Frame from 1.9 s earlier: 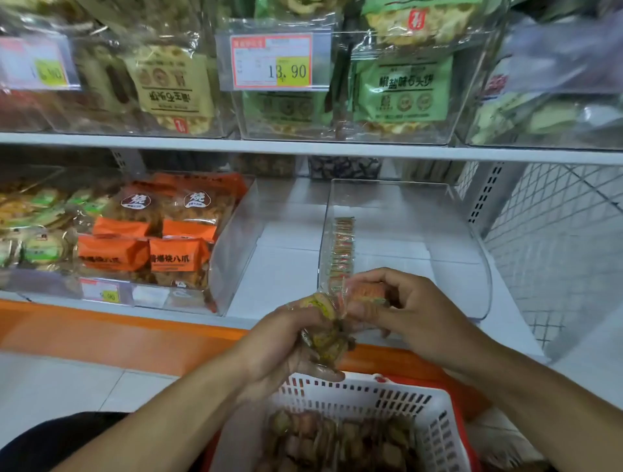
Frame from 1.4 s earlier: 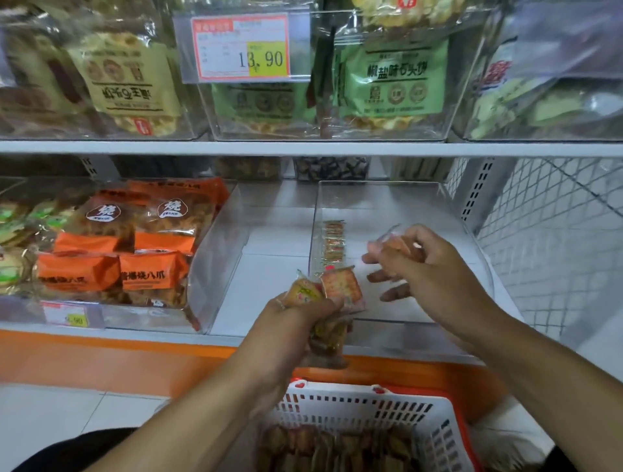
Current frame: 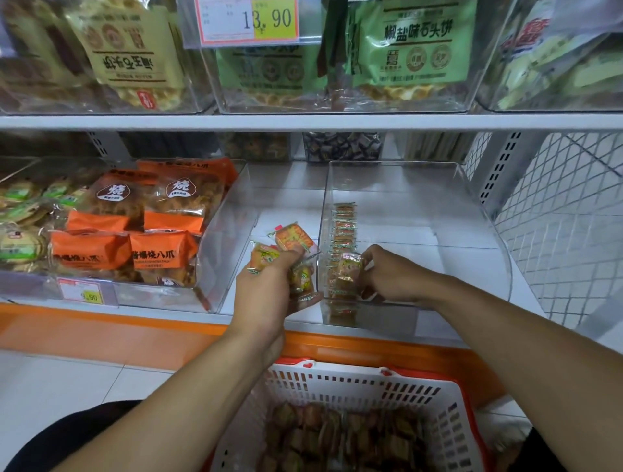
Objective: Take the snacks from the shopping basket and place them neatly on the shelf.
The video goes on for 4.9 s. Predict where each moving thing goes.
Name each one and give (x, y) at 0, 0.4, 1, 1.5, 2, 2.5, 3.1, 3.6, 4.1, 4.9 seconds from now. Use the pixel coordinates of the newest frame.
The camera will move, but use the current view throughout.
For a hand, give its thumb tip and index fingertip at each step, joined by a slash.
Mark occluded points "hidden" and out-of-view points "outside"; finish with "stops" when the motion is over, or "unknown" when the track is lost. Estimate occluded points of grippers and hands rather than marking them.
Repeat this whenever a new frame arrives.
small wrapped orange snack packet: (346, 271) (341, 278) (343, 281) stops
bunch of yellow and orange snack packets: (287, 263) (292, 260) (295, 257) (292, 249) (310, 267) (321, 284) (344, 266) (343, 253) stops
left hand: (301, 249)/(304, 252) (302, 250)/(305, 252) (305, 247)/(312, 250) (302, 243)/(304, 243) (354, 289)/(346, 267) (348, 339)/(356, 305) (352, 328)/(358, 287) (340, 284)/(319, 220) (327, 247)/(339, 231) (350, 260)/(320, 222)
right hand: (350, 275)/(355, 271) (346, 287)/(348, 279) (338, 279)/(346, 284) (350, 227)/(361, 249) (326, 251)/(320, 224) (330, 298)/(312, 231) (341, 264)/(339, 246) (358, 255)/(354, 225) (355, 239)/(340, 224) (361, 244)/(339, 247)

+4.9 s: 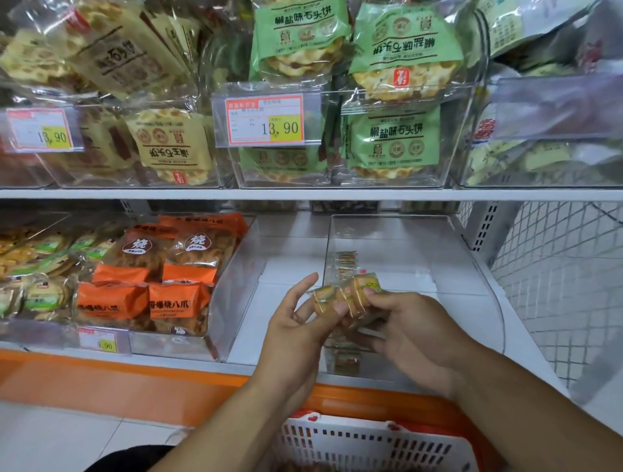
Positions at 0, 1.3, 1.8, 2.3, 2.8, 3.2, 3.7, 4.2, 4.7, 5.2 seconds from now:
bunch of yellow and orange snack packets: (348, 300) (368, 271) (367, 270) (368, 262) stops
small stack of yellow snack packets: hidden hidden hidden hidden hidden hidden hidden outside outside (366, 351)
small wrapped yellow-brown snack packet: hidden hidden hidden hidden hidden hidden hidden outside outside (324, 335)
left hand: (351, 311)/(323, 275) (407, 335)/(372, 315) (397, 325)/(381, 311) (344, 451)/(344, 459) outside outside outside outside outside (368, 354)/(355, 337)
right hand: (360, 296)/(341, 299) (367, 273)/(372, 261) (375, 277)/(376, 265) (361, 378)/(340, 380) outside outside outside outside outside (345, 365)/(347, 340)

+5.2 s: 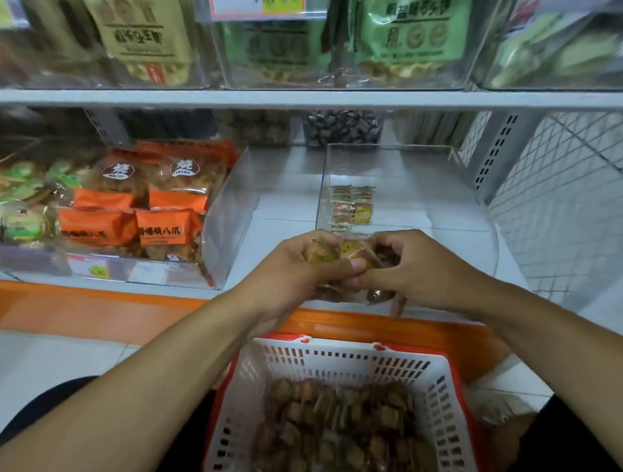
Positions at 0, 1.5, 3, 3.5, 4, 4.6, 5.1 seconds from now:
small stack of yellow snack packets: (368, 261) (374, 236) (366, 222) (364, 213) stops
small wrapped yellow-brown snack packet: (321, 255) (318, 248) (348, 238) (343, 226) (368, 220) (369, 229) (363, 231)
left hand: (366, 271)/(353, 258) (340, 224)/(355, 229) (372, 251)/(369, 230) (342, 211)/(362, 206) (370, 231)/(366, 198) (391, 280)/(373, 247) (386, 302)/(379, 266)
right hand: (342, 282)/(345, 261) (387, 249)/(371, 208) (356, 235)/(364, 219) (372, 170)/(372, 166) (380, 213)/(359, 225) (378, 243)/(379, 231) (360, 242)/(375, 224)

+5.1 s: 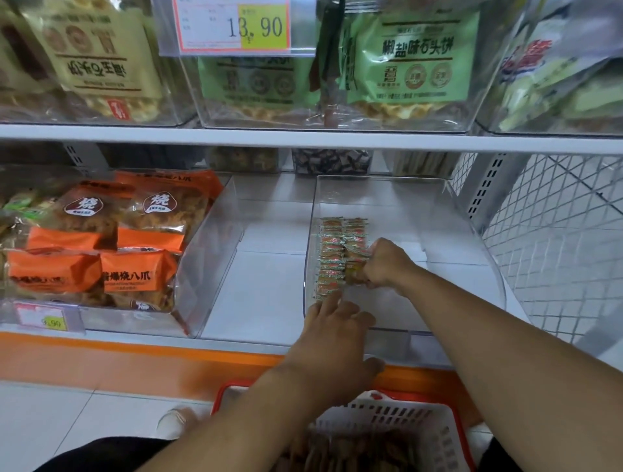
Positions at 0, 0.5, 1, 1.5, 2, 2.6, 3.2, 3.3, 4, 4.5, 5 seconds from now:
handful of green-edged snack packets: hidden hidden hidden hidden outside (346, 450) (366, 378) (368, 356) (373, 309) (368, 309) (362, 321)
handful of yellow-label snack packets: hidden hidden hidden hidden outside (319, 461) (327, 413) (325, 386) (343, 355) (320, 332) (313, 345)
left hand: (385, 356)/(375, 311) (352, 436)/(342, 422) outside/(316, 457) outside/(327, 439) outside/(326, 450) outside/(331, 463) (336, 376)/(362, 403) (334, 331)/(370, 371) (339, 301)/(378, 329) (340, 298)/(357, 305) (337, 308)/(347, 308)
right hand: (354, 279)/(368, 259) (352, 274)/(346, 275) outside/(344, 442) outside/(344, 460) outside/(338, 471) (335, 459)/(329, 444) (339, 374)/(324, 361) (343, 347)/(324, 333) (361, 275)/(343, 271) (374, 266)/(347, 286) (362, 282)/(339, 320)

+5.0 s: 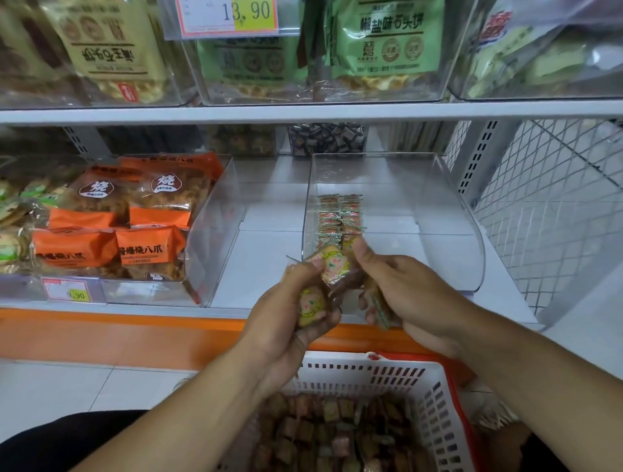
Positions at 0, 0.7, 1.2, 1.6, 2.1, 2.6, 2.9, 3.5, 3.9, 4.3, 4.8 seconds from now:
handful of green-edged snack packets: (352, 274) (353, 267) (359, 274) (370, 255) (354, 292) (364, 280) (370, 268) (362, 252) (355, 251) (347, 253) (347, 253)
handful of yellow-label snack packets: (310, 297) (307, 286) (306, 280) (311, 277) (304, 272) (307, 282) (312, 275) (315, 262) (313, 264) (316, 258) (330, 252)
left hand: (329, 263)/(339, 266) (333, 256)/(342, 257) (345, 272)/(346, 264) (340, 259)/(349, 261) (331, 254)/(334, 255) (340, 291)/(343, 283) (347, 265)/(347, 262) (340, 241)/(341, 238) (337, 240)/(338, 241) (289, 207)/(341, 231) (298, 219)/(341, 242)
right hand: (351, 240)/(333, 276) (357, 264)/(352, 265) (365, 286)/(338, 269) (362, 280)/(370, 228) (367, 303)/(336, 274) (374, 296)/(350, 275) (377, 287)/(355, 269) (367, 273)/(367, 259) (353, 272)/(366, 232) (325, 225)/(325, 195) (355, 235)/(352, 191)

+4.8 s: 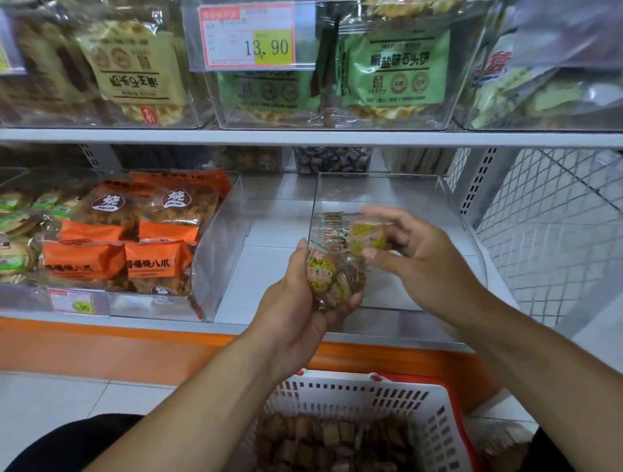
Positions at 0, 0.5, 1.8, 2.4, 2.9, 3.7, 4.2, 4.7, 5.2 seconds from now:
handful of yellow-label snack packets: (336, 271) (349, 288) (344, 276) (351, 280) (395, 266) (359, 299) (358, 292) stops
left hand: (305, 237)/(347, 261) (329, 258)/(354, 270) (299, 241)/(290, 219) (333, 250)/(358, 248) (362, 303)/(358, 276) (371, 350)/(357, 284) (351, 420)/(345, 402) outside outside
right hand: (361, 255)/(359, 212) (365, 296)/(356, 264) (350, 300)/(339, 255) (356, 298)/(337, 242) (401, 292)/(386, 263) (358, 297)/(363, 273) (370, 362)/(360, 372) outside outside

